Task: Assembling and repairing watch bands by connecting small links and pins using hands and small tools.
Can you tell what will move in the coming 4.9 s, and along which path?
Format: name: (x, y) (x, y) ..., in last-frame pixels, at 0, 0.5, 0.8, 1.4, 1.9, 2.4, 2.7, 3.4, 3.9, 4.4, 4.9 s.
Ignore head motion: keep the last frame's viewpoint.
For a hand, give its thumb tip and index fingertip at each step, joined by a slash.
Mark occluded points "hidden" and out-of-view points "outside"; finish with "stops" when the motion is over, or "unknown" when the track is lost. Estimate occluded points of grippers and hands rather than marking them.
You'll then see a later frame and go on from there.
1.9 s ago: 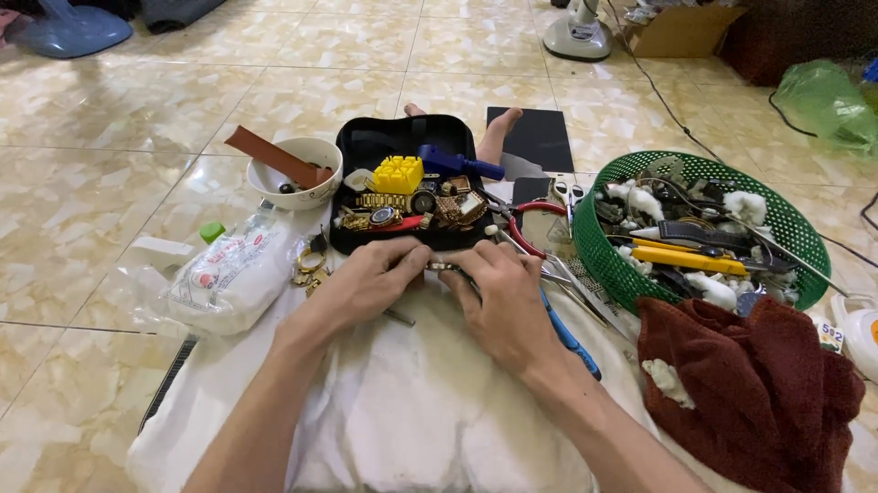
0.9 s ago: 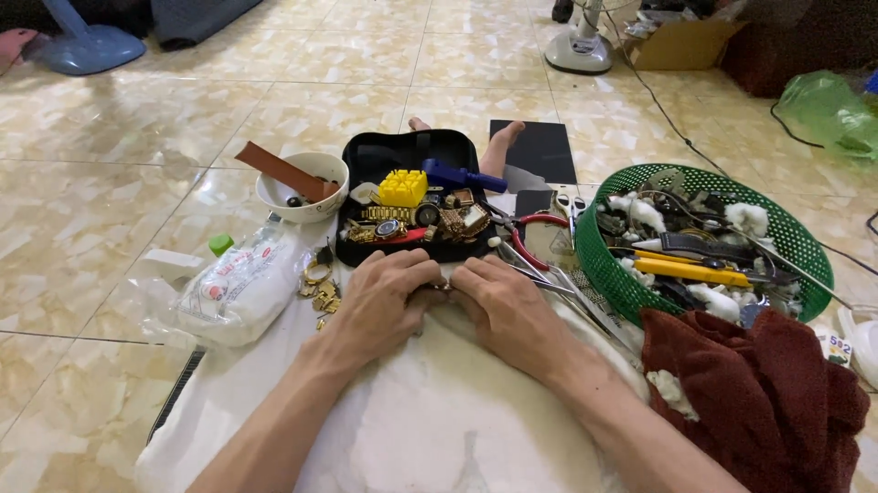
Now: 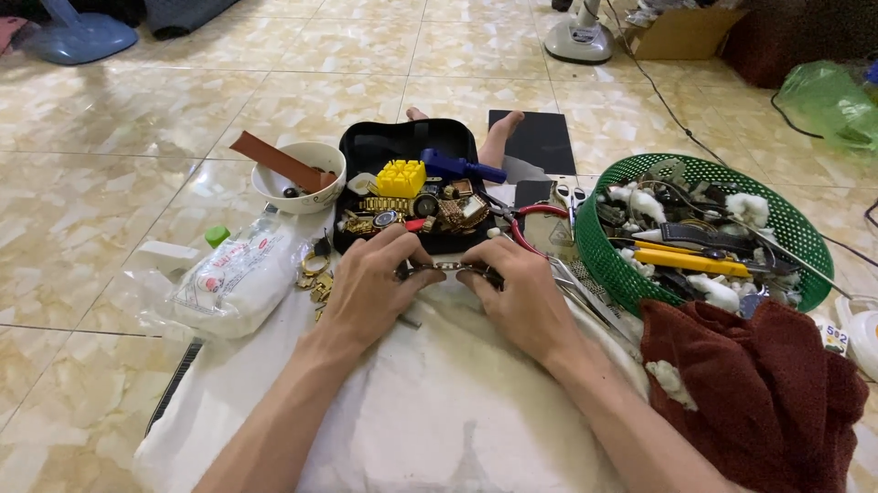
teal strap wristwatch: (447, 266) (448, 269) (453, 266) (452, 262) (449, 270) (446, 261) (431, 256) (430, 256) (441, 246) (454, 257) (452, 255)
left hand: (440, 273)/(427, 264) (433, 284)/(422, 278) (448, 282)/(426, 279) (452, 272)/(441, 261) (452, 277)/(440, 274) (431, 259)/(425, 256) (420, 251)/(415, 240) (434, 253)/(428, 243) (430, 251)/(415, 238) (462, 272)/(462, 257) (464, 264)/(465, 242)
right hand: (466, 278)/(458, 266) (475, 284)/(478, 272) (483, 273)/(488, 278) (465, 273)/(472, 261) (450, 274)/(441, 272) (461, 276)/(457, 275) (442, 292)/(435, 282) (434, 317)/(424, 272) (454, 275)/(454, 252) (483, 241)/(484, 231) (459, 257)/(470, 233)

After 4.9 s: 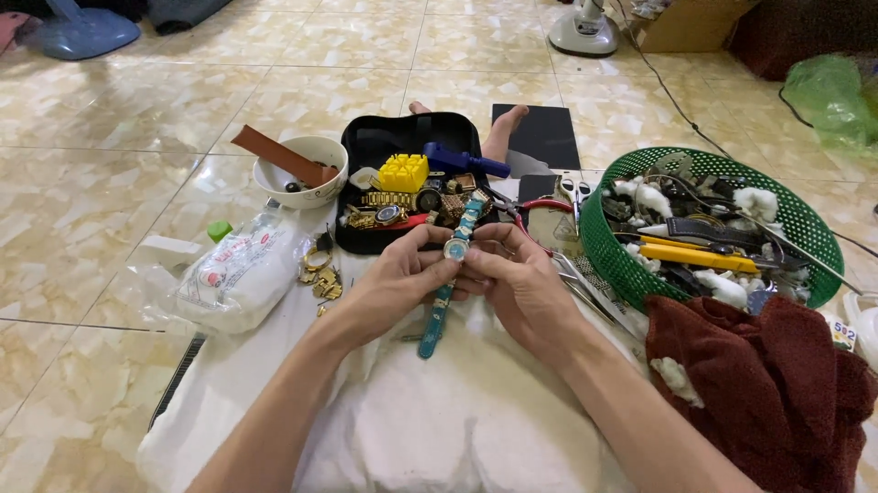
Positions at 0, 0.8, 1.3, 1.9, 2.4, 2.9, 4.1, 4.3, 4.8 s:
teal strap wristwatch: (456, 251) (458, 256) (458, 257) (458, 255) (458, 255) (459, 255) (456, 251) (482, 235) (659, 222)
left hand: (468, 260)/(468, 237) (471, 273)/(468, 263) (473, 272)/(473, 263) (473, 270)/(472, 261) (473, 267)/(472, 258) (473, 269)/(473, 260) (454, 237)/(461, 259) (445, 225)/(451, 233) (452, 249)/(454, 247)
right hand: (463, 253)/(474, 229) (456, 275)/(472, 240) (455, 275)/(466, 242) (463, 267)/(472, 238) (464, 264)/(474, 237) (463, 267)/(470, 235) (455, 255)/(462, 252) (504, 224)/(511, 225) (634, 212)/(634, 221)

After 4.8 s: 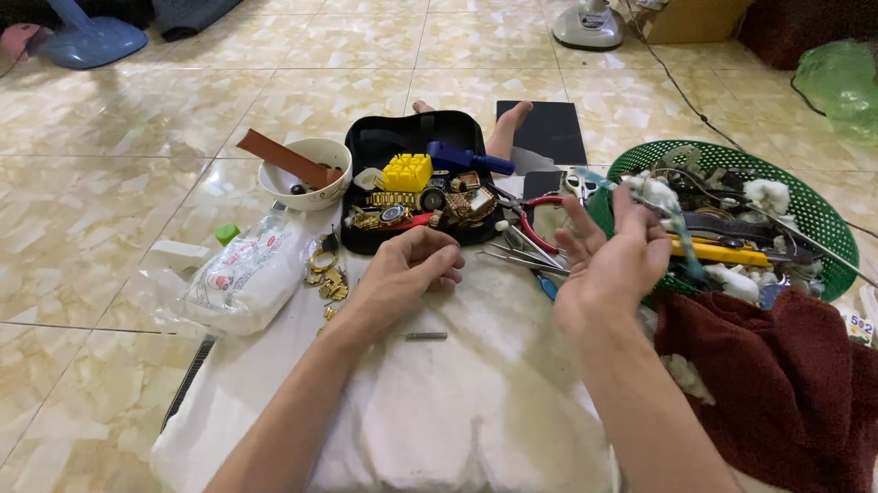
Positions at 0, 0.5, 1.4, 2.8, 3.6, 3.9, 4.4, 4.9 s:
round gold watch bezel: (322, 260) (322, 260) (322, 260) hidden hidden hidden hidden (432, 282)
clear plastic bag of cotton: (244, 275) (244, 275) (221, 280) (215, 282) (223, 279) (216, 280) stops
left hand: (456, 248)/(458, 246) (455, 253)/(458, 247) (304, 181)/(346, 187) (283, 180)/(340, 197) (295, 184)/(345, 207) (301, 185)/(350, 211) (279, 188)/(344, 205) (254, 188)/(339, 210)
right hand: (639, 207)/(640, 217) (513, 230)/(502, 217) (323, 349)/(315, 309) (308, 333)/(317, 320) (340, 323)/(338, 314) (360, 321)/(355, 313) (387, 311)/(390, 299) (360, 360)/(351, 298)

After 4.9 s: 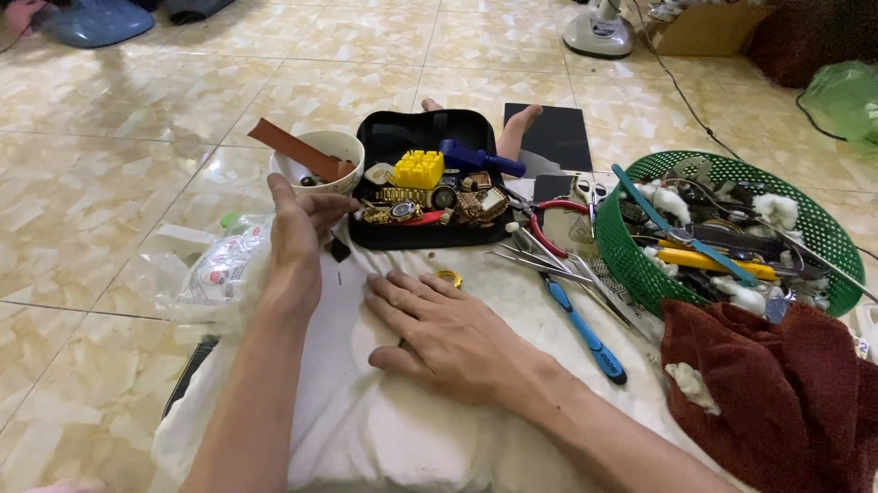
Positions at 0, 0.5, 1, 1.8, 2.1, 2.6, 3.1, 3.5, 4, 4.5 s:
bunch of gold watch links: hidden hidden hidden (436, 300) hidden hidden hidden (420, 321) (426, 331) (442, 312)
round gold watch bezel: (447, 279) (449, 280) (449, 280) (449, 280) (449, 280) (457, 278) hidden hidden hidden (492, 307)
left hand: (271, 175)/(354, 202) (272, 176)/(356, 196) (278, 177)/(358, 199) (285, 176)/(360, 202) (286, 178)/(360, 205) (291, 177)/(363, 208) (295, 179)/(366, 206) (327, 184)/(368, 208) (403, 245)/(377, 209) (479, 219)/(457, 192)
right hand: (372, 354)/(363, 291) (348, 332)/(343, 290) (356, 334)/(341, 298) (367, 395)/(337, 346) (394, 336)/(391, 279) (396, 343)/(391, 282) (390, 345)/(385, 287) (396, 339)/(392, 279) (420, 358)/(403, 294) (484, 260)/(484, 230)

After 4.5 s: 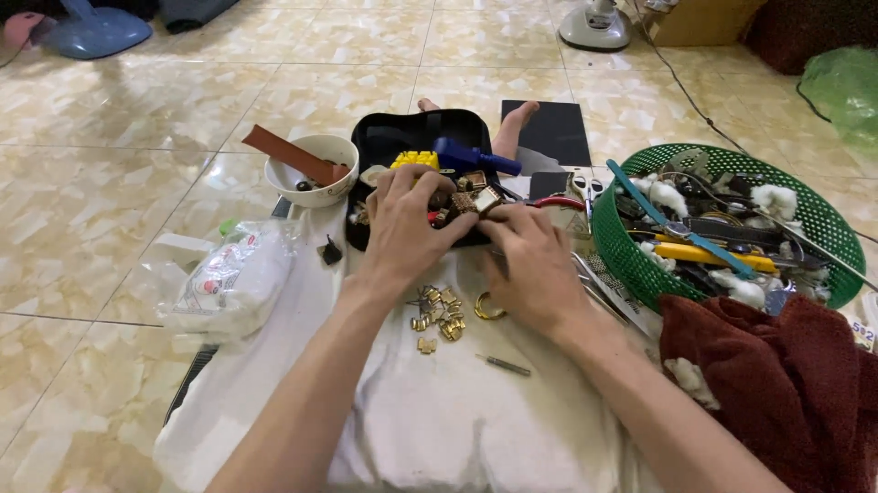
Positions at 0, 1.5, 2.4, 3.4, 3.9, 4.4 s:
rectangular rose-gold watch frame: hidden hidden (439, 233) (409, 244) (420, 241) (433, 234)
left hand: (473, 219)/(450, 193) (454, 202)/(461, 182) (425, 215)/(430, 202) (393, 242)/(410, 231) (415, 248)/(419, 236) (430, 234)/(440, 211)
right hand: (480, 260)/(478, 230) (491, 261)/(476, 246) (453, 264)/(448, 253) (433, 262)/(425, 259) (441, 258)/(429, 253) (461, 248)/(451, 236)

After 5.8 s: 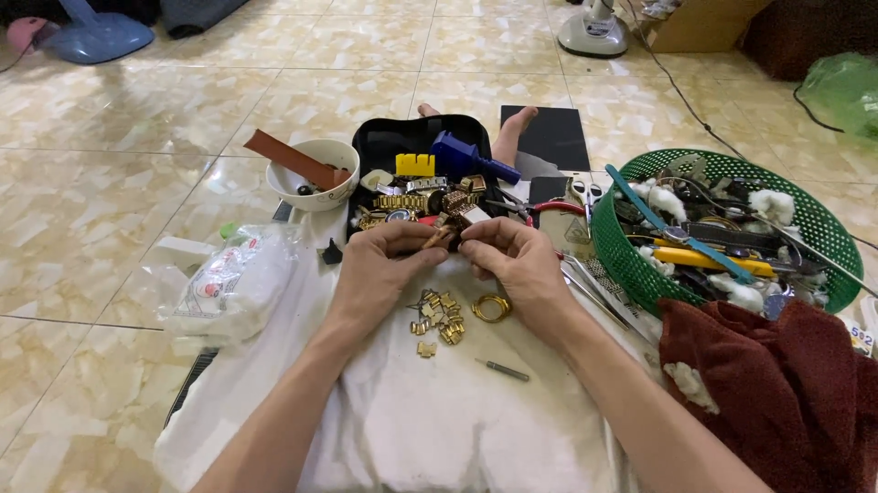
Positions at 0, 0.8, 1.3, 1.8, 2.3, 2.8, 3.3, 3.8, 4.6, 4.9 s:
rectangular rose-gold watch frame: (442, 237) (444, 254) (441, 258) (442, 261) (441, 262) (441, 263) (442, 247) (444, 243) (442, 242) (442, 232)
left hand: (453, 256)/(443, 232) (458, 266)/(456, 250) (450, 264)/(452, 251) (439, 268)/(447, 260) (435, 268)/(445, 264) (435, 267)/(446, 264) (448, 261)/(451, 247) (460, 271)/(455, 254) (456, 272)/(451, 252) (456, 259)/(443, 241)
right hand: (461, 247)/(462, 233) (455, 258)/(456, 240) (454, 264)/(448, 250) (457, 272)/(445, 264) (457, 267)/(447, 262) (454, 268)/(445, 265) (456, 259)/(450, 246) (456, 257)/(444, 219) (455, 263)/(452, 243) (459, 247)/(456, 244)

